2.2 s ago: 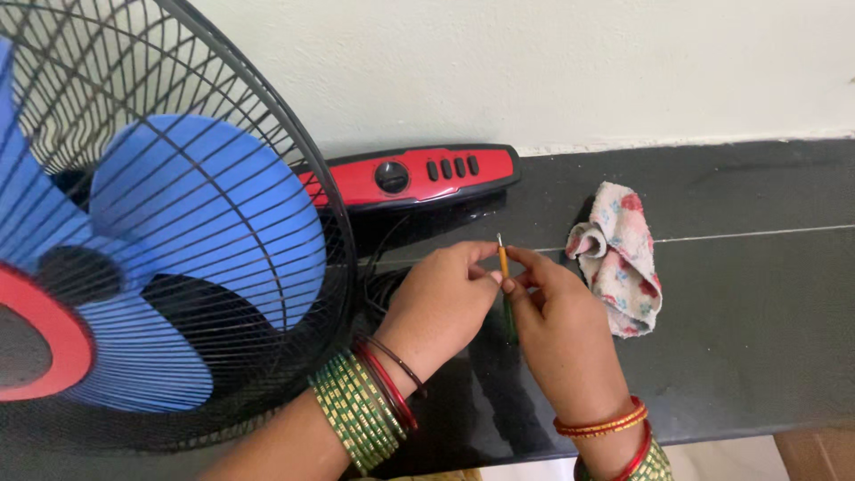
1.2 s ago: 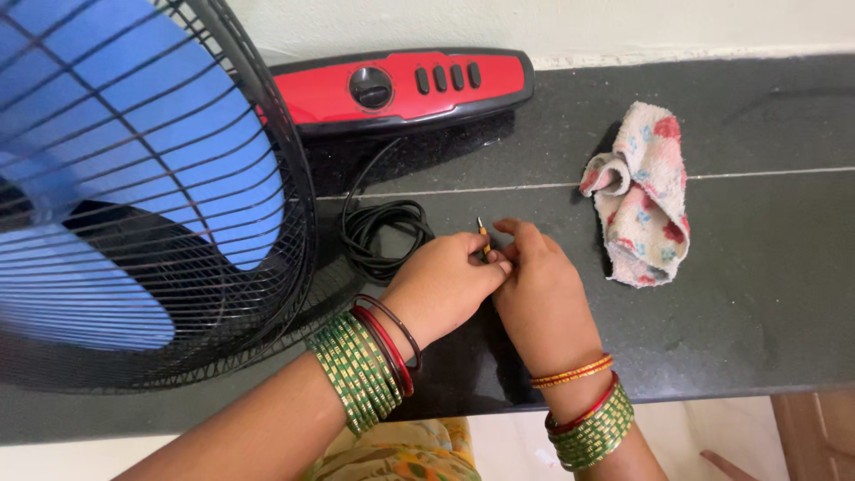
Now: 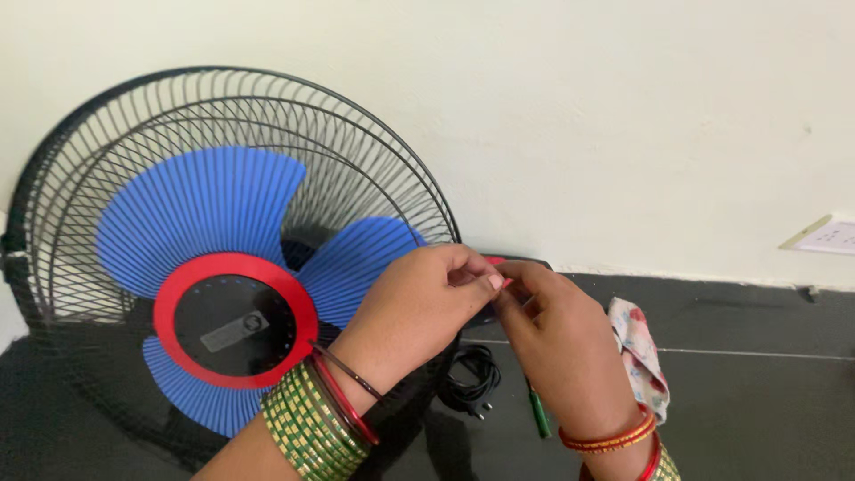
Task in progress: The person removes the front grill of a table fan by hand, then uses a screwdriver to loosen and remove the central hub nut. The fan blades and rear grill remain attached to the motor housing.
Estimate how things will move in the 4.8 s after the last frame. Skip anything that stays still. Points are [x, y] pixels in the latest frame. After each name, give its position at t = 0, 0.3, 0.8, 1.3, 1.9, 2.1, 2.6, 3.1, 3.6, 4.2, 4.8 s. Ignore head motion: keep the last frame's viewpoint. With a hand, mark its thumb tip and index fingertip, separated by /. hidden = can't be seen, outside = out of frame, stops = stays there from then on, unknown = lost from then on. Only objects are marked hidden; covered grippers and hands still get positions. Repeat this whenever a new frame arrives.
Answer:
black front fan grill with red hub: [234, 323] [234, 323] [234, 323] [234, 323] [337, 337] [336, 354] [307, 375] [357, 395] [431, 418] outside outside
left hand: [498, 280]/[488, 281] [448, 233]/[446, 237] [309, 153]/[321, 158] [19, 88]/[41, 92] [44, 111]/[112, 194] [41, 95]/[83, 196] [2, 43]/outside outside outside/[206, 148] [664, 133]/[513, 305] outside/[684, 344]
right hand: [503, 294]/[503, 266] [471, 253]/[483, 236] [411, 205]/[430, 188] [341, 140]/[378, 86] [332, 98]/[391, 129] [348, 91]/[411, 150] [399, 99]/[458, 210] [601, 66]/[622, 212] [761, 109]/[761, 243] outside unknown

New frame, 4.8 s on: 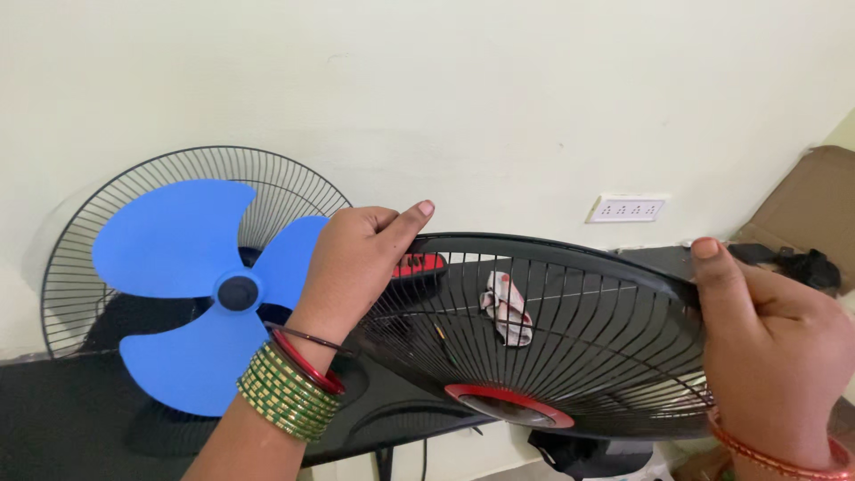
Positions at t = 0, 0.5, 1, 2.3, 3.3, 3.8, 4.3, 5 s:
black front fan grill with red hub: [510, 401] [628, 356] [673, 314] [631, 307] [568, 317] [565, 317] [583, 317] [578, 313]
black plastic grill rim ring: hidden hidden hidden [610, 318] [543, 360] [540, 357] [548, 363] [544, 364]
white floral cloth: [508, 309] [508, 309] [508, 309] [508, 309] [508, 309] [508, 309] [508, 309] [485, 315]
left hand: [427, 206]/[385, 267] [526, 208]/[501, 259] [549, 229]/[521, 222] [482, 338]/[472, 337] [465, 336]/[450, 333] [477, 353]/[460, 342] [483, 352]/[472, 347] [445, 331]/[437, 326]
right hand: [709, 243]/[714, 268] [809, 244]/[795, 275] [830, 269]/[809, 283] [767, 257]/[764, 249] [650, 319]/[652, 325] [633, 321]/[646, 311] [617, 308]/[633, 285] [557, 300]/[556, 285]

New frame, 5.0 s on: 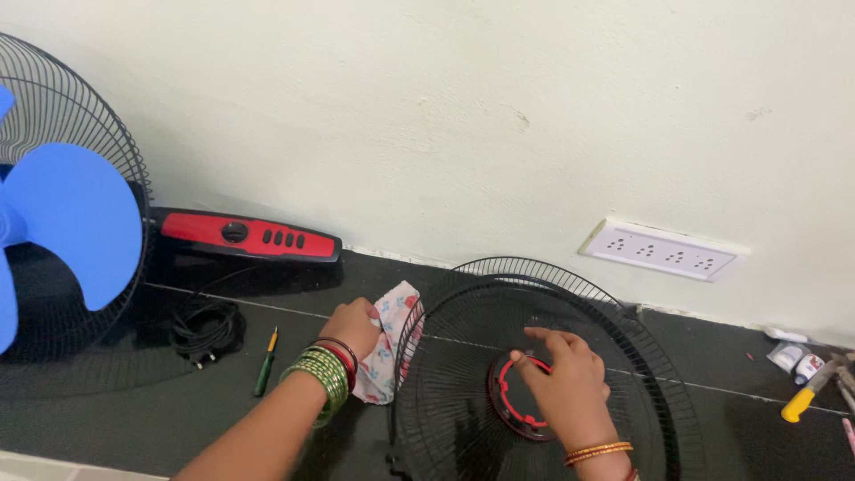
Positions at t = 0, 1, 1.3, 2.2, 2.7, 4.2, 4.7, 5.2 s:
green and yellow screwdriver: [266, 363] [266, 363] [296, 356] [396, 330] [466, 341] [482, 365] [478, 354] [479, 363]
white floral cloth: [389, 342] [329, 308] [298, 272] stops
left hand: [375, 328]/[372, 317] [306, 303]/[296, 301] [291, 339]/[288, 350] [407, 329]/[384, 340] [478, 350]/[455, 367] [457, 402]/[453, 319] [463, 396]/[459, 312] [463, 394]/[455, 313]
right hand: [515, 358]/[530, 333] [404, 364]/[419, 328] [380, 364]/[395, 328] [384, 372]/[405, 344] [465, 367]/[480, 368] [480, 372]/[485, 360] [481, 365]/[484, 352] [482, 373]/[486, 361]

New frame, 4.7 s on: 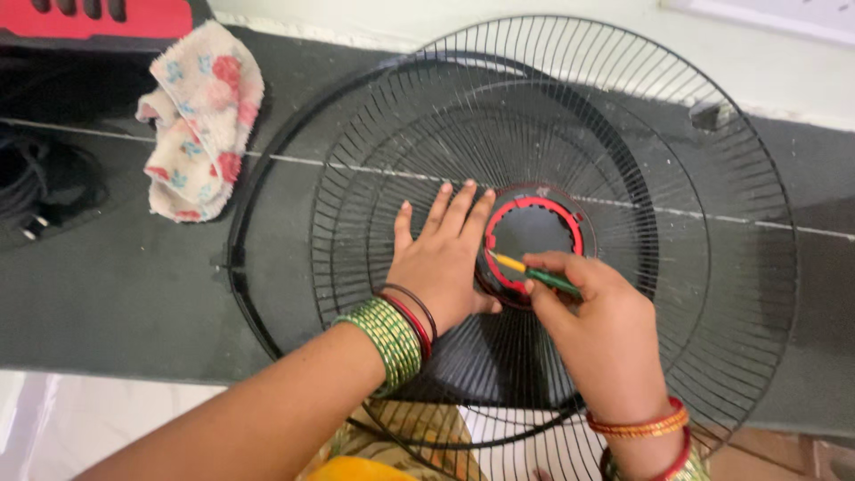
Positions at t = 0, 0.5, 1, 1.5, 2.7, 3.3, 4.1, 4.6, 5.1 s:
green and yellow screwdriver: [534, 274] [536, 284] [529, 285] [519, 279] hidden hidden [479, 271] [504, 265] [517, 261]
left hand: [495, 311]/[491, 188] [495, 308]/[486, 190] [492, 310]/[485, 192] [493, 309]/[488, 191] [487, 311]/[484, 194] [486, 319]/[489, 202] stops
right hand: [533, 283]/[538, 259] [533, 291]/[536, 268] [522, 291]/[529, 271] [513, 283]/[520, 271] [501, 292]/[509, 284] [491, 291]/[497, 281] [477, 295]/[480, 271] [484, 285]/[502, 261] [485, 274]/[503, 267]

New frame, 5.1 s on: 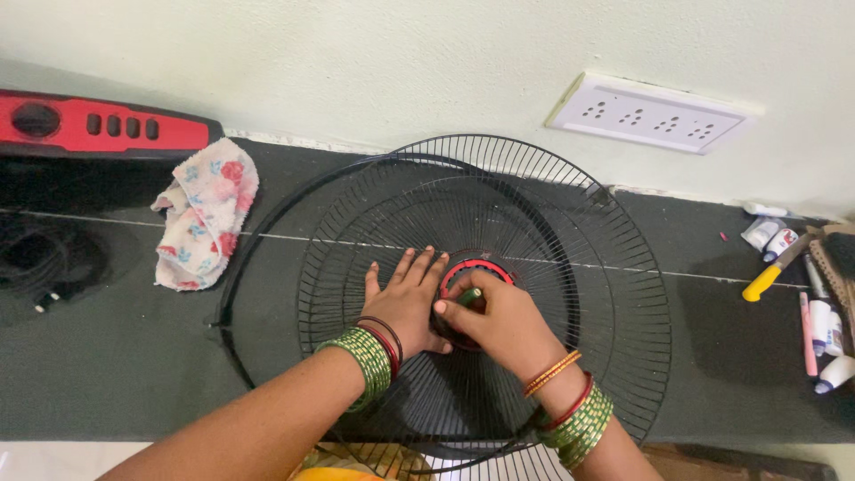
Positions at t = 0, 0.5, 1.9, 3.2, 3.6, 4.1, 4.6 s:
green and yellow screwdriver: [468, 298] [460, 303] [457, 300] [467, 307] [473, 302] [455, 308] [448, 297]
left hand: [446, 352]/[443, 255] [446, 352]/[442, 255] [448, 350]/[440, 253] [449, 348]/[437, 251] [449, 347]/[435, 249] [442, 339]/[429, 244] [445, 333]/[426, 241]
right hand: [442, 308]/[457, 304] [475, 301]/[454, 280] [472, 301]/[449, 273] [481, 309]/[467, 287] [477, 305]/[475, 283] [453, 303]/[454, 285] [457, 300]/[451, 280]

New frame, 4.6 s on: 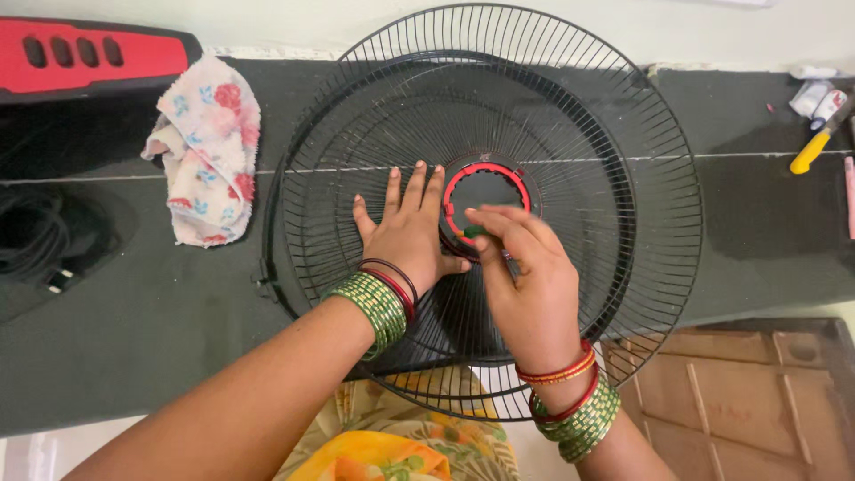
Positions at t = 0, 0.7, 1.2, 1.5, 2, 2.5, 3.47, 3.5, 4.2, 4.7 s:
green and yellow screwdriver: [470, 234] [472, 240] [460, 252] [497, 238] [485, 245] [496, 233] [526, 253] [527, 253] hidden hidden
left hand: [466, 273]/[437, 169] [465, 276]/[441, 175] [463, 277]/[442, 174] [460, 286]/[439, 177] [459, 291]/[440, 182] [455, 272]/[465, 198] [475, 258]/[461, 244] [475, 258]/[461, 244] [460, 256]/[443, 250] [367, 235]/[369, 236]
right hand: [481, 237]/[473, 214] [463, 248]/[469, 222] [471, 257]/[465, 233] [512, 243]/[517, 208] [488, 248]/[491, 224] [502, 233]/[506, 207] [533, 250]/[538, 223] [534, 250]/[537, 223] [485, 264]/[478, 243] [423, 258]/[414, 244]

